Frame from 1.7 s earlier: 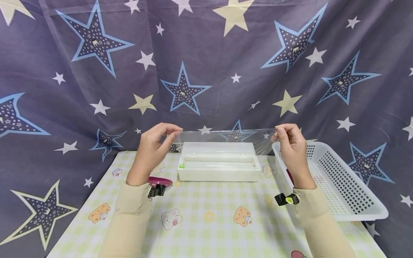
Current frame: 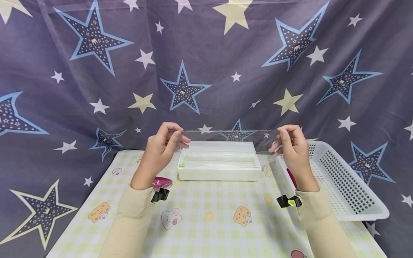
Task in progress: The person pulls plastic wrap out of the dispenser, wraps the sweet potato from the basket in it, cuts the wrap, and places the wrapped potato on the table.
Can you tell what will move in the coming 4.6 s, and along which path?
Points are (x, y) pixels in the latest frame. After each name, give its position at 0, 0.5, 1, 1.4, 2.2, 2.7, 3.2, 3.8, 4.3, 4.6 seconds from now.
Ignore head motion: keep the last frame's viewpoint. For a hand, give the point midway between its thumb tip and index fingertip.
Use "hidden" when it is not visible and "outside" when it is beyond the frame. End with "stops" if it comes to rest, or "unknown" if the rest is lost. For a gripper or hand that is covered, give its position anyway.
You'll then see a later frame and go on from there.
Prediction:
clear plastic wrap sheet: (228, 143) (227, 151) (226, 158) (224, 162) (224, 175) (223, 177) (223, 183) (221, 194) (221, 198) (221, 201)
left hand: (177, 133) (179, 140) (179, 148) (178, 150) (182, 165) (182, 167) (184, 186) (183, 204) (183, 215) (183, 218)
right hand: (274, 131) (271, 139) (267, 145) (264, 148) (257, 163) (256, 167) (253, 182) (251, 203) (251, 215) (251, 215)

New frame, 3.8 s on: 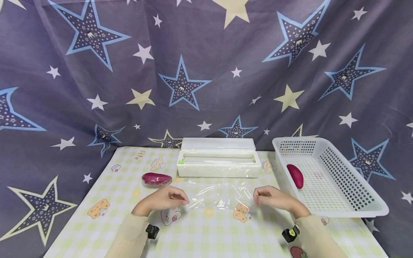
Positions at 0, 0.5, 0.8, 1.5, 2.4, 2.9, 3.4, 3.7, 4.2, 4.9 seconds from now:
clear plastic wrap sheet: (221, 191) (221, 195) (221, 198) (220, 202) stops
left hand: (183, 201) (182, 212) (183, 215) (196, 188) (193, 193) (191, 196) (190, 193) (190, 186) (189, 181) (192, 186)
right hand: (251, 201) (250, 212) (250, 212) (237, 186) (236, 190) (238, 196) (240, 190) (241, 184) (250, 172) (274, 158)

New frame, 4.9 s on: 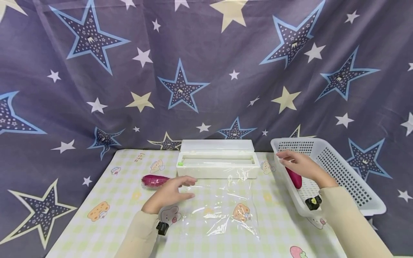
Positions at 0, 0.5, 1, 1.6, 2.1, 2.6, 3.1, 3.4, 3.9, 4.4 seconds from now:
purple sweet potato: (295, 178) (295, 178) (295, 178) (294, 176) (297, 176) (300, 170) (299, 163) (292, 161) (276, 161) (260, 171)
left hand: (192, 187) (193, 189) (200, 189) (208, 190) (213, 190) (216, 186) (218, 185) (222, 183) (229, 180) (235, 172)
right hand: (272, 158) (283, 159) (288, 167) (289, 173) (293, 174) (297, 167) (294, 161) (287, 158) (271, 159) (257, 170)

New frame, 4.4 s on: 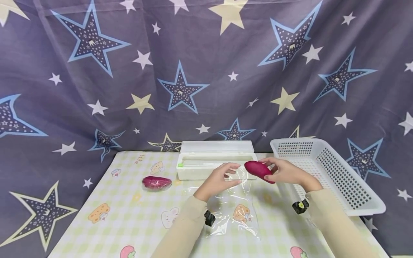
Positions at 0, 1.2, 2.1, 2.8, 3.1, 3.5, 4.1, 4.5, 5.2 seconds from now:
purple sweet potato: (259, 171) (241, 173) (229, 180) (225, 193) (223, 201) (221, 210) (221, 218) stops
left hand: (235, 173) (232, 171) (217, 178) (213, 193) (211, 200) (209, 209) (208, 218) (209, 218) (199, 214)
right hand: (256, 170) (242, 175) (235, 180) (230, 194) (229, 202) (227, 211) (226, 219) (226, 217) (235, 220)

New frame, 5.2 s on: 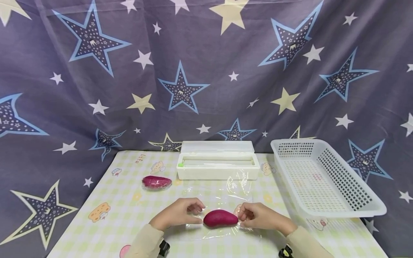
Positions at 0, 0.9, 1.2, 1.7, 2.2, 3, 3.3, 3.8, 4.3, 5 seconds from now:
clear plastic wrap sheet: (219, 203) (219, 203) (219, 203) (219, 202) (218, 201) (219, 198) (218, 196) (219, 193) (218, 191) (219, 189)
purple sweet potato: (220, 219) (220, 219) (220, 219) (220, 219) (220, 219) (221, 215) (221, 211) (221, 205) stops
left hand: (199, 214) (195, 237) (194, 236) (194, 232) (194, 228) (200, 210) (200, 204) (200, 199) (200, 197) (212, 197)
right hand: (235, 221) (239, 231) (239, 231) (239, 232) (239, 226) (234, 212) (233, 208) (233, 201) (231, 197) (233, 198)

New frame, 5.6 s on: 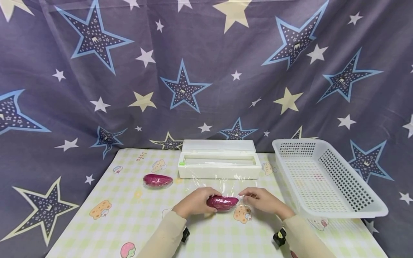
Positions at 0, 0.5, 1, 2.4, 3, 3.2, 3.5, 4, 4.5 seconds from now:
clear plastic wrap sheet: (221, 188) (221, 187) (220, 186) (220, 182) (221, 180) (222, 180) (221, 180) (220, 177) (220, 175)
purple sweet potato: (222, 203) (222, 204) (220, 203) (219, 197) (221, 195) (221, 195) (221, 197) (220, 191) (220, 190)
left hand: (214, 202) (213, 204) (213, 203) (209, 195) (213, 197) (213, 196) (213, 197) (214, 191) (213, 187)
right hand: (236, 195) (222, 202) (220, 205) (219, 198) (218, 196) (219, 195) (219, 196) (219, 189) (217, 189)

